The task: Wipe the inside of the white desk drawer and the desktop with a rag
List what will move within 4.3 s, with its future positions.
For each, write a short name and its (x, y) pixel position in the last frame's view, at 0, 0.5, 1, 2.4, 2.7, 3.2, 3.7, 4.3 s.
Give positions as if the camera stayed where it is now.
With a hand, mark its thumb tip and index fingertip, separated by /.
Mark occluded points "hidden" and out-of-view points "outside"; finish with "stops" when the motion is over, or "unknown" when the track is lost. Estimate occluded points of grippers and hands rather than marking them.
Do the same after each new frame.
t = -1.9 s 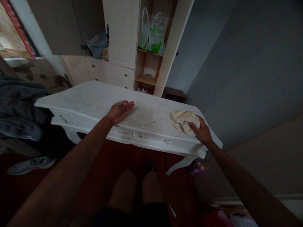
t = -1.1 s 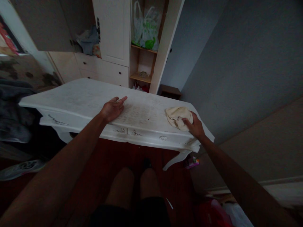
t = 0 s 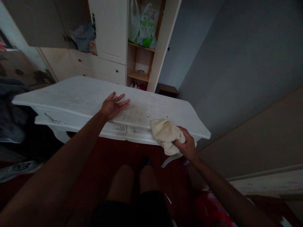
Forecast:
cream cloth rag: (167, 135) (147, 157) (126, 143) (170, 157) (181, 158) (186, 147) (151, 146) (134, 144)
right hand: (173, 138)/(175, 127) (153, 143)/(153, 140) (129, 140)/(134, 130) (173, 151)/(174, 143) (183, 151)/(185, 145) (194, 144)/(194, 141) (157, 140)/(164, 132) (138, 145)/(141, 132)

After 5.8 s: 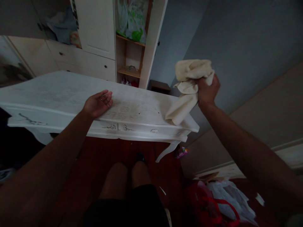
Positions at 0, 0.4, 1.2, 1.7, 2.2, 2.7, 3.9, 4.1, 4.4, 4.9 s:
cream cloth rag: (189, 85) (165, 112) (168, 113) (168, 113) (168, 113) (168, 113) (134, 100) stops
left hand: (105, 94)/(106, 91) (106, 94)/(107, 91) (107, 94)/(108, 91) (107, 94)/(108, 91) (106, 94)/(107, 91) (132, 107)/(133, 107) (135, 103)/(130, 93) (130, 101)/(126, 93) stops
right hand: (200, 77)/(201, 72) (169, 113)/(169, 105) (197, 108)/(194, 114) (188, 109)/(186, 115) (184, 112)/(182, 113) (183, 111)/(185, 113) (186, 108)/(184, 114) (192, 114)/(185, 119) (159, 133)/(152, 138) (153, 130)/(152, 133)

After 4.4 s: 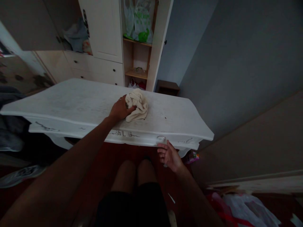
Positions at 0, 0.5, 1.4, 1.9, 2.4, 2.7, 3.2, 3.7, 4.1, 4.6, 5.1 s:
cream cloth rag: (137, 105) (137, 104) (137, 105) (137, 104) (137, 105) (137, 110) (150, 141) (152, 160) (148, 150) (157, 149) (178, 147)
white desk drawer: (161, 139) (160, 140) (161, 164) (160, 172) (161, 172) (162, 172) (164, 173) (166, 174) (165, 174) (163, 174) (155, 171)
left hand: (136, 107)/(131, 97) (135, 106)/(131, 97) (136, 107)/(129, 98) (135, 107)/(130, 98) (133, 108)/(129, 99) (132, 115)/(128, 103) (145, 153)/(142, 137) (161, 170)/(153, 143) (145, 146)/(143, 133) (154, 136)/(145, 133) (172, 136)/(163, 132)
right hand: (166, 141)/(158, 146) (160, 137)/(159, 141) (162, 194)/(154, 205) (162, 209)/(155, 219) (159, 208)/(154, 219) (160, 209)/(156, 220) (161, 209)/(157, 219) (161, 208)/(155, 217) (162, 209)/(155, 215) (162, 210)/(156, 217) (161, 210)/(155, 218)

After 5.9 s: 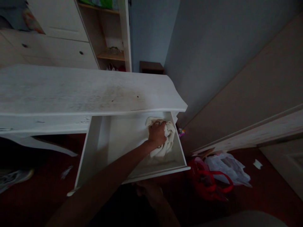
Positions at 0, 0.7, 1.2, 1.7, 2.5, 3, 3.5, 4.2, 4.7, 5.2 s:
cream cloth rag: (164, 137) (166, 152) (142, 160) (130, 151) (114, 141) (116, 159) (97, 139) (136, 153) (165, 164) (170, 147)
white desk drawer: (131, 148) (132, 148) (134, 144) (142, 148) (140, 149) (142, 148) (143, 149) (140, 146) (134, 146) (132, 146)
left hand: (162, 136)/(165, 124) (162, 163)/(170, 160) (140, 179)/(146, 158) unknown
right hand: (135, 178)/(134, 185) (136, 179)/(135, 182) (136, 179)/(135, 181) (137, 181)/(134, 184) (138, 180)/(136, 184) (138, 181)/(137, 182) (139, 180)/(137, 182) (138, 179)/(137, 182) (143, 176)/(140, 181) (138, 178)/(138, 187)

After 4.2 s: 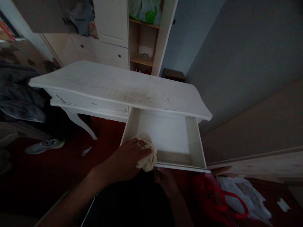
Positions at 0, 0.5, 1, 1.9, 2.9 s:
cream cloth rag: (163, 144) (186, 159) (191, 147) (183, 140) (177, 139)
white desk drawer: (162, 140) (156, 140) (155, 139) (153, 138) (156, 138)

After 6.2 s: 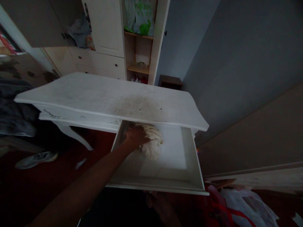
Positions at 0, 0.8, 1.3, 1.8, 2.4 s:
cream cloth rag: hidden hidden hidden (149, 137) (143, 163)

